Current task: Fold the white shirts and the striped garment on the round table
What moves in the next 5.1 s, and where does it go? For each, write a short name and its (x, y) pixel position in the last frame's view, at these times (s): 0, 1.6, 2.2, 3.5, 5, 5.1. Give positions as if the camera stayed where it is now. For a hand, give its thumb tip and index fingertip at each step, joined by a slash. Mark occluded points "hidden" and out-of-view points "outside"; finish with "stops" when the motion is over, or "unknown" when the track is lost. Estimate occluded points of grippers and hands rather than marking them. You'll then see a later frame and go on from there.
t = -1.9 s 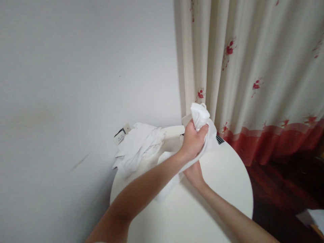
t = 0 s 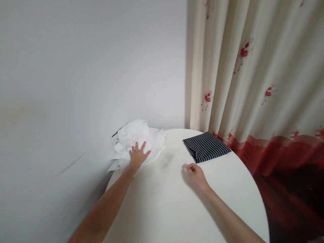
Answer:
white shirt: (133, 143) (129, 172) stops
black and white striped shirt: (207, 146) (134, 129) (134, 144) stops
left hand: (150, 152)/(144, 145) (145, 120)/(143, 122) (178, 169)/(181, 163) (178, 171)/(181, 164) (177, 174)/(182, 169) (177, 174)/(181, 169)

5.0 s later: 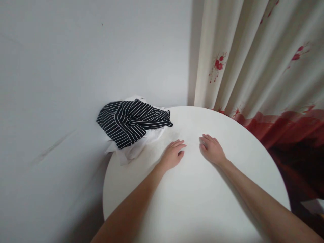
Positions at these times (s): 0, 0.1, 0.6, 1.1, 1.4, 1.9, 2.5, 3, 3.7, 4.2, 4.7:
black and white striped shirt: (130, 121) (130, 121) (130, 121) (130, 121) (130, 121) (130, 121) (130, 120) (132, 120) (146, 134) (154, 137) (157, 140)
left hand: (182, 152)/(187, 147) (182, 152)/(187, 147) (181, 152)/(187, 146) (182, 153)/(187, 147) (182, 153)/(187, 147) (183, 153)/(187, 147) (135, 129)/(131, 124) (138, 135)/(126, 122) (174, 143)/(178, 136) (136, 131)/(124, 125) (177, 146)/(181, 144)

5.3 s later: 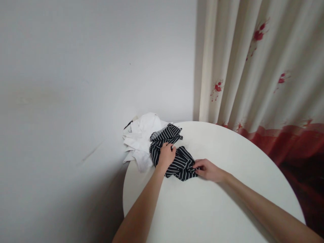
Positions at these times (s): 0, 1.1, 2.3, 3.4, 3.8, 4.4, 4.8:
black and white striped shirt: (173, 156) (176, 172) (197, 169) (222, 146) (219, 143) (216, 161) (218, 183)
left hand: (174, 147)/(174, 146) (175, 154)/(180, 149) (199, 148)/(199, 148) (224, 177)/(218, 154) (187, 142)/(194, 140) (199, 198)/(207, 184) (199, 213)/(208, 205)
right hand: (194, 172)/(193, 174) (189, 180)/(185, 177) (209, 174)/(200, 168) (248, 175)/(237, 159) (257, 166)/(247, 158) (246, 207)/(231, 190) (254, 229)/(243, 219)

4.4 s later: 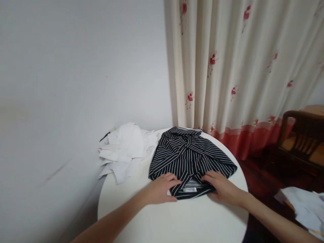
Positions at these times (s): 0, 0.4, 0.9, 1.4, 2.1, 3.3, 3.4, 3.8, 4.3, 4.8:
black and white striped shirt: (190, 161) (190, 178) (189, 177) (189, 158) (193, 175) (188, 179) (188, 179) (190, 178) (188, 179) (188, 183)
left hand: (176, 196)/(183, 182) (173, 207)/(182, 199) (175, 157)/(176, 151) (173, 142)/(172, 139) unknown
right hand: (213, 193)/(202, 182) (214, 206)/(208, 203) (197, 160)/(197, 153) (197, 142)/(198, 138) (202, 163)/(204, 154) (202, 169)/(201, 160) (204, 169)/(203, 161) (207, 163)/(206, 166) (205, 164)/(205, 165) (227, 154)/(226, 157)

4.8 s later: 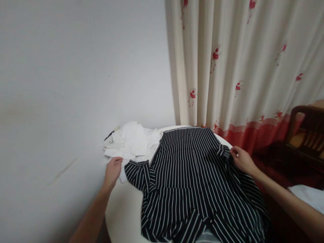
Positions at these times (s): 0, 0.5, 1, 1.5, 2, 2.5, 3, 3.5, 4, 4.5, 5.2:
black and white striped shirt: (192, 180) (197, 180) (193, 180) (192, 179) (191, 175) (190, 173) (189, 174) (190, 173) (192, 172) (193, 174) (196, 179)
left hand: (122, 162)/(124, 160) (166, 183)/(172, 178) (164, 207)/(171, 188) (177, 153)/(176, 147) (164, 137)/(163, 137) (164, 138)/(163, 135) (172, 143)/(170, 139) (175, 138)/(173, 135) (175, 136)/(172, 134) (184, 187)/(187, 173) (134, 170)/(133, 166)
right hand: (232, 152)/(230, 154) (258, 159)/(253, 155) (217, 182)/(214, 169) (205, 155)/(206, 148) (206, 157)/(206, 150) (206, 157)/(206, 150) (206, 157)/(206, 150) (203, 136)/(204, 135) (201, 134)/(204, 132) (188, 161)/(186, 154) (189, 164)/(188, 157)

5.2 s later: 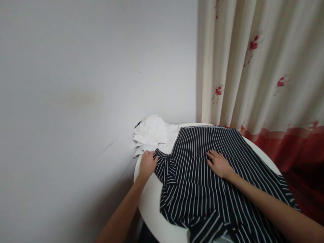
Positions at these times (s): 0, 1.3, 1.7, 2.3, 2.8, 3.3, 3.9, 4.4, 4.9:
right hand: (208, 160)/(207, 154) (209, 160)/(208, 154) (209, 160)/(208, 154) (210, 153)/(208, 150) (209, 160)/(209, 152) (207, 153)/(205, 144) (213, 157)/(210, 151) stops

